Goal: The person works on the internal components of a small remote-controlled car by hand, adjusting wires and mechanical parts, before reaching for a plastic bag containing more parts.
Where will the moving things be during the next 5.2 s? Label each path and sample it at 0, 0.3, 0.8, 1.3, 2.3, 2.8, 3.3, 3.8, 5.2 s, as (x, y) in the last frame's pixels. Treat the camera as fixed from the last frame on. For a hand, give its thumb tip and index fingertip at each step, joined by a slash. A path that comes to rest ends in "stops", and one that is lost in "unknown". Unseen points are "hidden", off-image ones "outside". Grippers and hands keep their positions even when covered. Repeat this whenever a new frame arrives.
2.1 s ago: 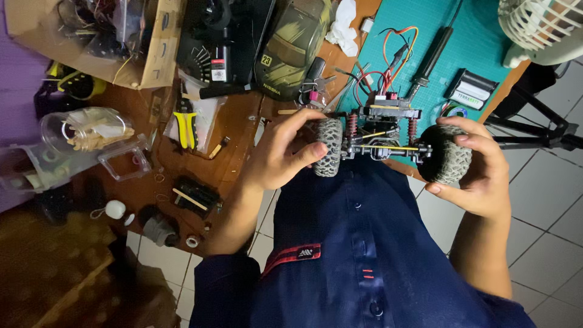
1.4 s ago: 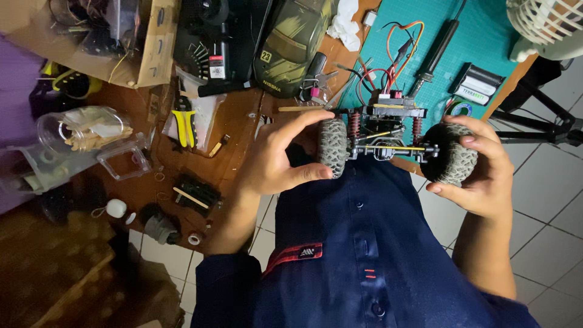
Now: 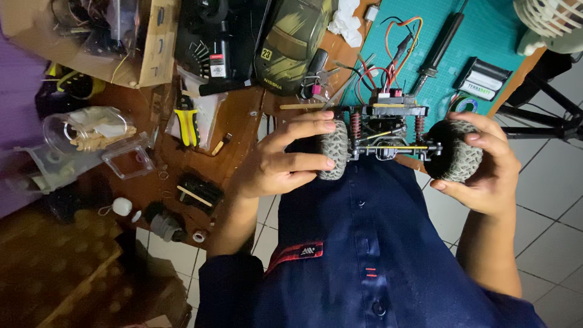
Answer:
remote-controlled car chassis with wheels: (389, 135) (388, 135) (388, 136) (387, 136) (388, 136) (390, 135) (388, 136) (380, 140) (404, 117)
left hand: (322, 170)/(330, 162) (321, 176)/(330, 157) (328, 184)/(324, 121) (322, 171)/(320, 117) (329, 180)/(329, 125) (328, 181)/(330, 132) (330, 182)/(328, 122) (328, 183)/(325, 123) (325, 186)/(316, 110)
right hand: (429, 186)/(468, 136) (427, 186)/(467, 137) (427, 186)/(467, 138) (429, 188)/(467, 141) (430, 186)/(469, 138) (431, 186)/(471, 135) (430, 187)/(470, 135) (413, 183)/(446, 147) (482, 112)/(490, 93)

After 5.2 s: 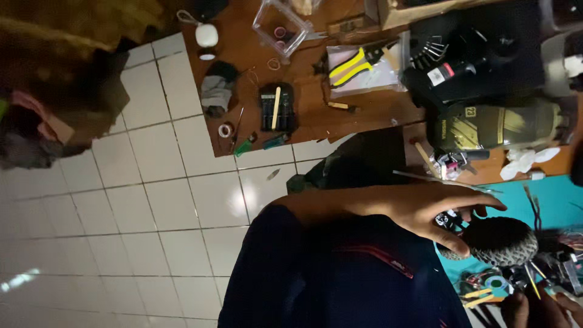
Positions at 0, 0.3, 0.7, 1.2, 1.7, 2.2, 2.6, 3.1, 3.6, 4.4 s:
remote-controlled car chassis with wheels: (506, 255) (511, 255) (505, 251) (497, 254) (505, 255) (520, 257) (510, 254) (502, 252) (504, 251) (527, 251)
left hand: (461, 254)/(503, 205) (456, 248)/(489, 203) (435, 193)/(450, 161) (376, 123)/(372, 112) (368, 138)/(362, 126) (373, 141)/(363, 127) (365, 142)/(356, 129) (366, 144)/(356, 134) (362, 139)/(354, 131) (363, 178)/(358, 172)
right hand: (514, 289)/(530, 285) (525, 298)/(544, 293) (526, 300)/(548, 296) (521, 312)/(525, 300) (518, 308)/(522, 298) (534, 310)/(542, 306) (524, 314)/(536, 303) (527, 302)/(546, 293) (521, 306)/(532, 295) (556, 287)/(556, 281)

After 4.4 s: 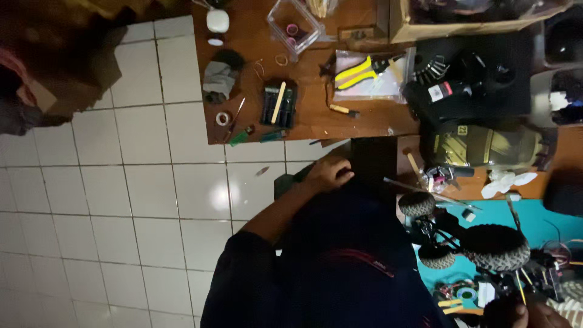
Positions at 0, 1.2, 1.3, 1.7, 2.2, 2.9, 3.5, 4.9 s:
remote-controlled car chassis with wheels: (496, 253) (483, 259) (486, 264) (478, 274) (476, 270) (470, 262) (454, 255) (431, 262)
left hand: (352, 175)/(347, 169) (356, 174)/(351, 171) (358, 168)/(351, 164) (359, 155)/(353, 151) (364, 160)/(352, 157) (364, 162)/(352, 159) (362, 159)/(354, 154) (389, 238)/(437, 215)
right hand: (518, 287)/(518, 282) (505, 301)/(526, 300) (505, 307)/(530, 305) (501, 319)/(524, 317) (497, 315)/(518, 312) (491, 307)/(512, 303) (476, 306)/(493, 303) (444, 299)/(460, 295)

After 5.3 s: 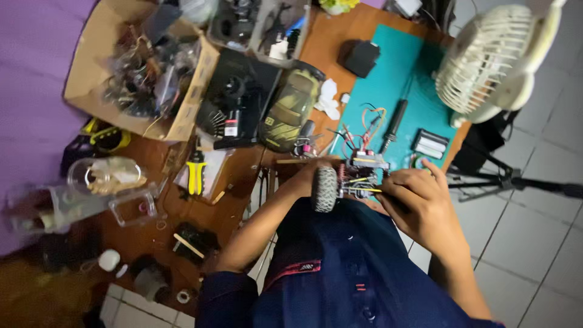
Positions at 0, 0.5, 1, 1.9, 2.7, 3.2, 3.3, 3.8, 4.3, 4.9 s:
remote-controlled car chassis with wheels: (358, 180) (362, 153) (347, 124) (373, 150) (376, 143) (342, 30) stops
left hand: (338, 181)/(342, 174) (342, 156)/(350, 140) (379, 163)/(376, 163) (361, 134)/(374, 132) (363, 139)/(366, 138) (359, 139)/(362, 137) (355, 140)/(360, 137) (338, 141)/(336, 138) unknown
right hand: (381, 198)/(382, 186) (500, 198)/(482, 170) (444, 215)/(471, 158) (449, 214)/(457, 191) (414, 218)/(408, 203) (395, 222)/(388, 214) (390, 220)/(384, 212) (354, 209)/(350, 197) (338, 207)/(335, 199) (351, 213)/(357, 199)

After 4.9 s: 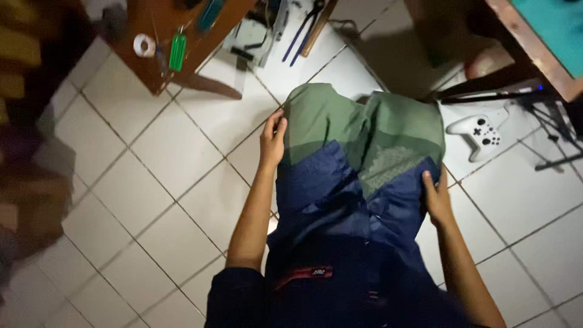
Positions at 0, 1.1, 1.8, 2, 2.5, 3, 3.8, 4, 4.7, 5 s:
small white glue bottle: hidden (249, 122) outside outside outside outside outside outside hidden hidden
left hand: (285, 122)/(283, 114) (256, 112)/(251, 110) outside outside outside outside outside outside unknown

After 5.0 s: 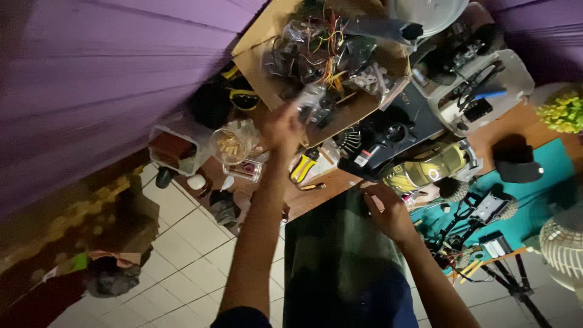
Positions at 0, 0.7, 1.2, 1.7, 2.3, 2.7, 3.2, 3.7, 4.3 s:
clear plastic bag of parts: (311, 100) (270, 104) (277, 117) (270, 122) (245, 134) (261, 156) (268, 163) (278, 171) (274, 98)
long flat dark plastic piece: (378, 28) (368, 35) (313, 45) (328, 50) (348, 27) stops
left hand: (293, 112)/(295, 99) (252, 114)/(253, 107) (261, 124)/(262, 119) (255, 127)/(255, 122) (233, 159)/(227, 152) (250, 171)/(251, 169) (253, 173)/(255, 169) (264, 181)/(265, 177) (253, 112)/(252, 102)
right hand: (366, 198)/(366, 188) (378, 81)/(412, 42) (309, 117)/(304, 89) (335, 125)/(331, 109) (295, 85)/(313, 62) outside (341, 20)/(337, 3) (303, 77)/(315, 50) (337, 98)/(338, 97)

